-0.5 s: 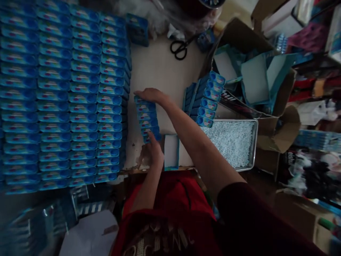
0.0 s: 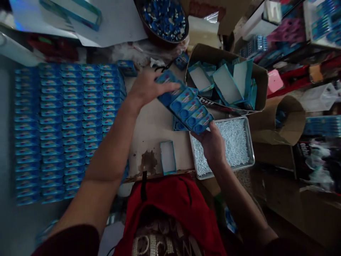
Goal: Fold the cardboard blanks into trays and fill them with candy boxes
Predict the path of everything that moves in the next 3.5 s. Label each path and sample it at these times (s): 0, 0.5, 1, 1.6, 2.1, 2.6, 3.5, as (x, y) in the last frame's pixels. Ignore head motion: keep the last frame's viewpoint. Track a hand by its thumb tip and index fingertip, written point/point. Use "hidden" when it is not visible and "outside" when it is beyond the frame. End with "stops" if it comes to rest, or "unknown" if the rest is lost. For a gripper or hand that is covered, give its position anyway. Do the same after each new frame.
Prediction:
blue cardboard tray with candy boxes: (183, 105) (190, 102) (196, 99) stops
blue cardboard tray: (168, 157) (168, 157) (157, 136) (150, 132) (150, 132) (156, 134) (156, 134)
bunch of blue candy boxes: (195, 117) hidden hidden hidden (193, 110) stops
bunch of blue candy boxes: hidden hidden hidden (122, 175) (127, 181) (154, 125) (153, 124)
right hand: (211, 120)/(202, 121) (190, 138)/(187, 140) (162, 139)/(165, 133) (118, 183)/(116, 168) (127, 189)/(122, 169) (153, 132)/(154, 115) (112, 169)/(109, 154)

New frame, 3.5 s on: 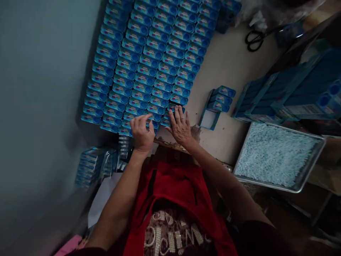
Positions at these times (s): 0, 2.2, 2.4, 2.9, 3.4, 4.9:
blue cardboard tray: (213, 112) (213, 112) (213, 112) (213, 114) (220, 106) hidden
bunch of blue candy boxes: (174, 116) (213, 120) (212, 123) (212, 123) (225, 117) hidden
left hand: (152, 121)/(153, 117) (215, 109)/(208, 108) (217, 111)/(212, 109) unknown
right hand: (166, 126)/(169, 110) (222, 115)/(223, 112) (226, 116)/(225, 116) (227, 93)/(225, 89) (224, 126)/(233, 119) unknown

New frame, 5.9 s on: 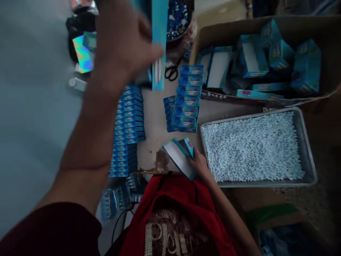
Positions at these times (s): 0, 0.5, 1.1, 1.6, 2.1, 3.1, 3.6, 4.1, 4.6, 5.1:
blue cardboard tray: (188, 148) (191, 152) (151, 110) (151, 110) (151, 110) (143, 117) (132, 117) (132, 117) (132, 117) (135, 118)
blue cardboard tray: (184, 110) (155, 144) (153, 147) (170, 145) (154, 146) stops
blue cardboard tray: (178, 159) (170, 166) (170, 166) (157, 161) (136, 157) stops
blue cardboard tray: (173, 111) (145, 150) (149, 169) (148, 163) (148, 164) (141, 163) (141, 163) (138, 160) (127, 159) (127, 159)
bunch of blue candy boxes: hidden hidden (134, 134) (134, 134) (131, 132) (135, 108) (133, 106) stops
bunch of blue candy boxes: hidden hidden hidden hidden hidden (131, 118) (131, 118) (134, 119) (146, 124) (151, 120)
right hand: (189, 158)/(191, 152) (193, 155)/(195, 150) (155, 135)/(162, 130) (178, 146)/(182, 139) (129, 146)/(128, 132) (144, 110)/(140, 96) (137, 113)/(136, 97) (132, 127)/(126, 116) (145, 131)/(139, 125) (150, 127)/(147, 122)

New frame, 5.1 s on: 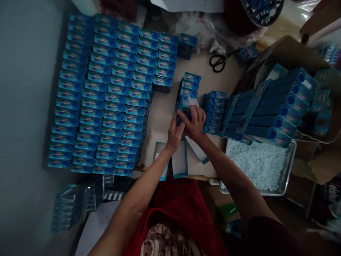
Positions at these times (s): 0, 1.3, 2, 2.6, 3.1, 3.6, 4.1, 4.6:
bunch of blue candy boxes: (165, 75) (165, 75) (165, 70) (189, 131) stops
bunch of blue candy boxes: hidden hidden hidden (168, 49) (168, 49) (168, 55) (191, 158) (190, 153)
left hand: (183, 124)/(178, 111) (185, 122)/(187, 122) (188, 155)/(188, 155) (185, 159)/(187, 157) (181, 163)/(187, 158) (172, 176)/(176, 174) (182, 174)/(185, 170) (169, 172)/(179, 167)
right hand: (182, 118)/(179, 110) (168, 83)/(171, 61) (162, 81)/(166, 51) (191, 140)/(184, 126) (174, 78)/(176, 38) (167, 71)/(177, 30) (188, 170)/(187, 160) (188, 162)/(182, 154)

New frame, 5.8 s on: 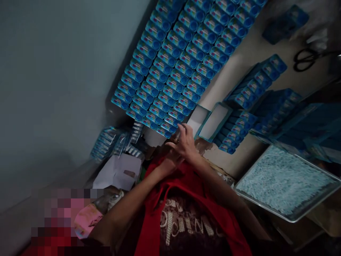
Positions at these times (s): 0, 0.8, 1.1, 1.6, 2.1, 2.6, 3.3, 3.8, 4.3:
blue cardboard tray: (197, 119) (197, 119) (202, 122) (198, 122) (197, 119) (197, 119) (193, 125) (191, 126) (191, 130)
bunch of blue candy boxes: (178, 128) (192, 136) (223, 116) (226, 113) stops
bunch of blue candy boxes: hidden hidden (182, 109) (182, 109) (179, 114) (195, 136) (216, 134) (215, 132) (215, 132)
right hand: (167, 141)/(176, 124) (188, 145)/(205, 123) (217, 124)/(234, 106) (194, 120)/(210, 101) (173, 122)/(177, 105) (188, 143)/(194, 129) (208, 144)/(206, 134) (209, 135)/(210, 121) (182, 101)/(197, 80)

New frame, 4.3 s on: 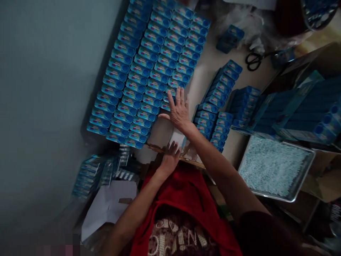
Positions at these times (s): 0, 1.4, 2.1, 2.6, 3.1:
blue cardboard tray: (177, 139) (173, 133) (173, 133) (173, 133) (177, 131)
bunch of blue candy boxes: (173, 98) (178, 123) (182, 120) stops
bunch of blue candy boxes: hidden (180, 76) (179, 78) (178, 92) (176, 142)
left hand: (178, 155)/(181, 148) (165, 137)/(166, 128) (165, 146)/(163, 137) (161, 151)/(160, 147) (172, 152)/(168, 137)
right hand: (162, 114)/(171, 92) (177, 131)/(176, 111) (167, 89)/(175, 71) (174, 109)/(182, 80) (173, 149)/(167, 140)

